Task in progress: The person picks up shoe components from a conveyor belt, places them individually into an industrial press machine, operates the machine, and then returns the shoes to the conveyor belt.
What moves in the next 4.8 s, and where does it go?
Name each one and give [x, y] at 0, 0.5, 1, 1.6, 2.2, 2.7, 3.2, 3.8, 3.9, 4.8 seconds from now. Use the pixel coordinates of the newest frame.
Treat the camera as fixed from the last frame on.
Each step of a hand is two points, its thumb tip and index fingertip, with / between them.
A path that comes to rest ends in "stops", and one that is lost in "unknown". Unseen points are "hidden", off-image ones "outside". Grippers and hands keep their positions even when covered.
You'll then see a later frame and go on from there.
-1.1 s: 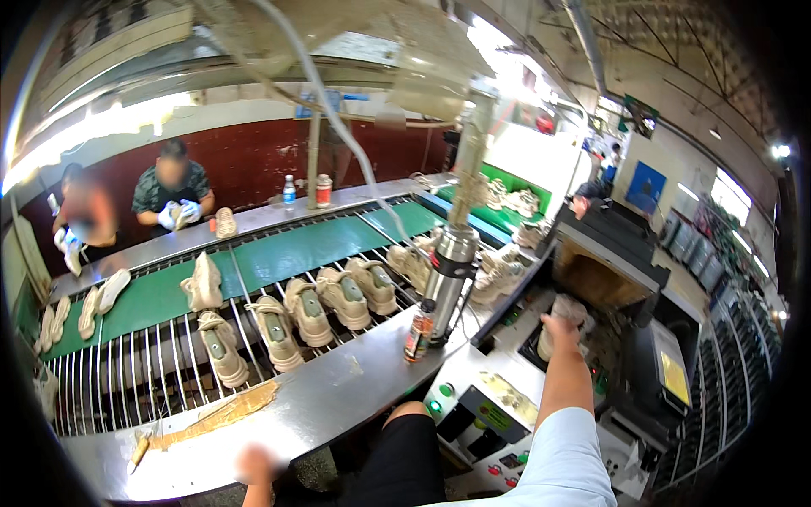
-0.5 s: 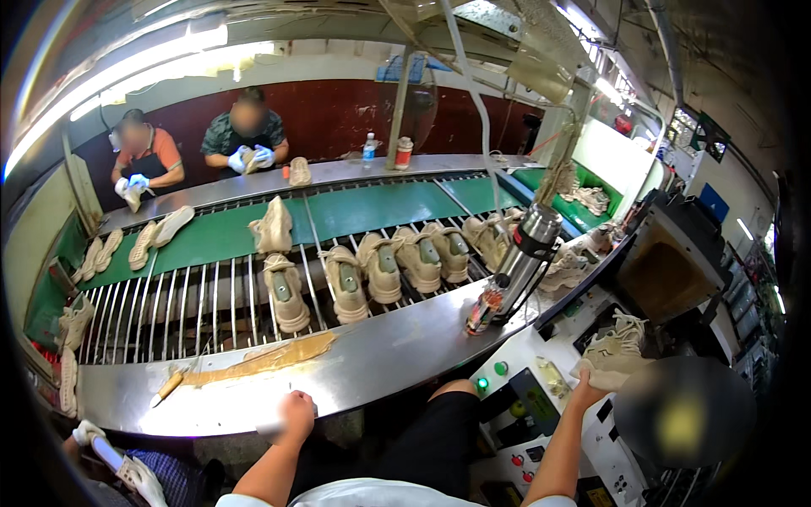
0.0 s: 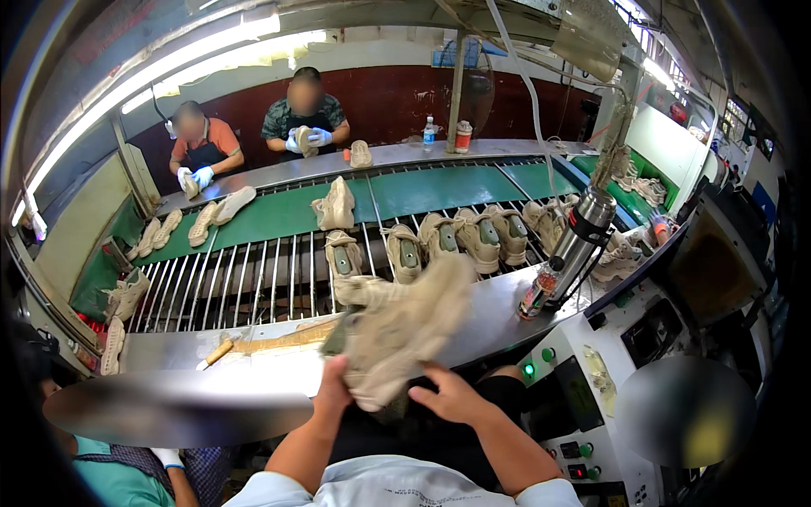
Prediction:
beige sneaker with green last: [397, 332] [294, 331] [298, 268] [293, 255] [293, 256] [299, 264] [309, 270] stops
beige sneaker with green last: [335, 205] [335, 205] [335, 205] [334, 206] [335, 208] [369, 193] [615, 351] [670, 337] stops
left hand: [348, 364]/[368, 342] [294, 355]/[275, 351] [307, 288]/[288, 286] [310, 295]/[289, 289] [311, 296]/[289, 290] [305, 294]/[286, 287] [329, 306]/[311, 304] [380, 347]/[381, 341] [379, 346]/[379, 337] [384, 336]/[385, 339]
right hand: [418, 395]/[415, 369] [420, 386]/[415, 374] [392, 267]/[392, 258] [342, 203]/[351, 216] [344, 206]/[346, 212] [393, 195]/[390, 198] [621, 403]/[638, 375] [665, 336]/[687, 341] [660, 337]/[682, 342] [660, 380]/[674, 376]

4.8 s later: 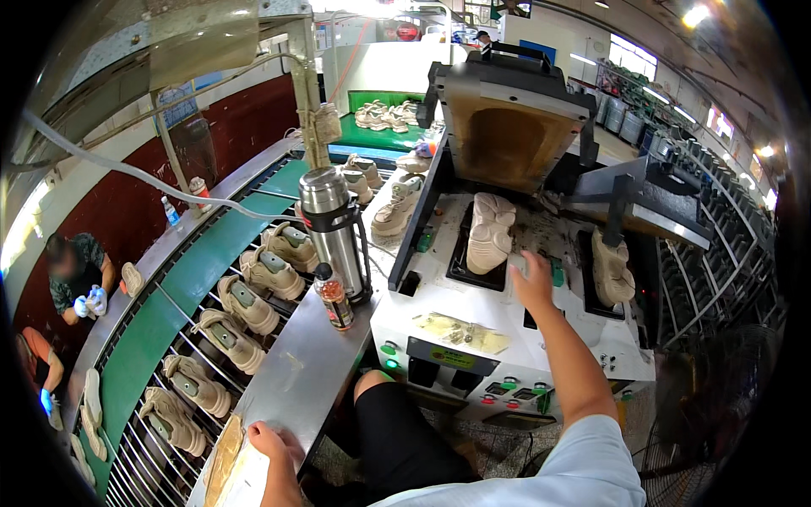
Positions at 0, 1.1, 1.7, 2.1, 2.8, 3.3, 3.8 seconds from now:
beige sneaker with green last: [611, 269] [628, 252] [560, 326] [243, 477] [182, 463] [168, 441] [175, 440]
left hand: [265, 419]/[268, 421] [305, 426]/[309, 422] [431, 448]/[418, 407] outside/[239, 499] [181, 465]/[170, 471] [173, 449]/[164, 456] outside
right hand: [517, 269]/[530, 254] [623, 285]/[650, 274] [546, 355]/[555, 334] [330, 486]/[308, 459] [385, 422]/[402, 385] [376, 397]/[385, 370] [303, 470]/[290, 464]

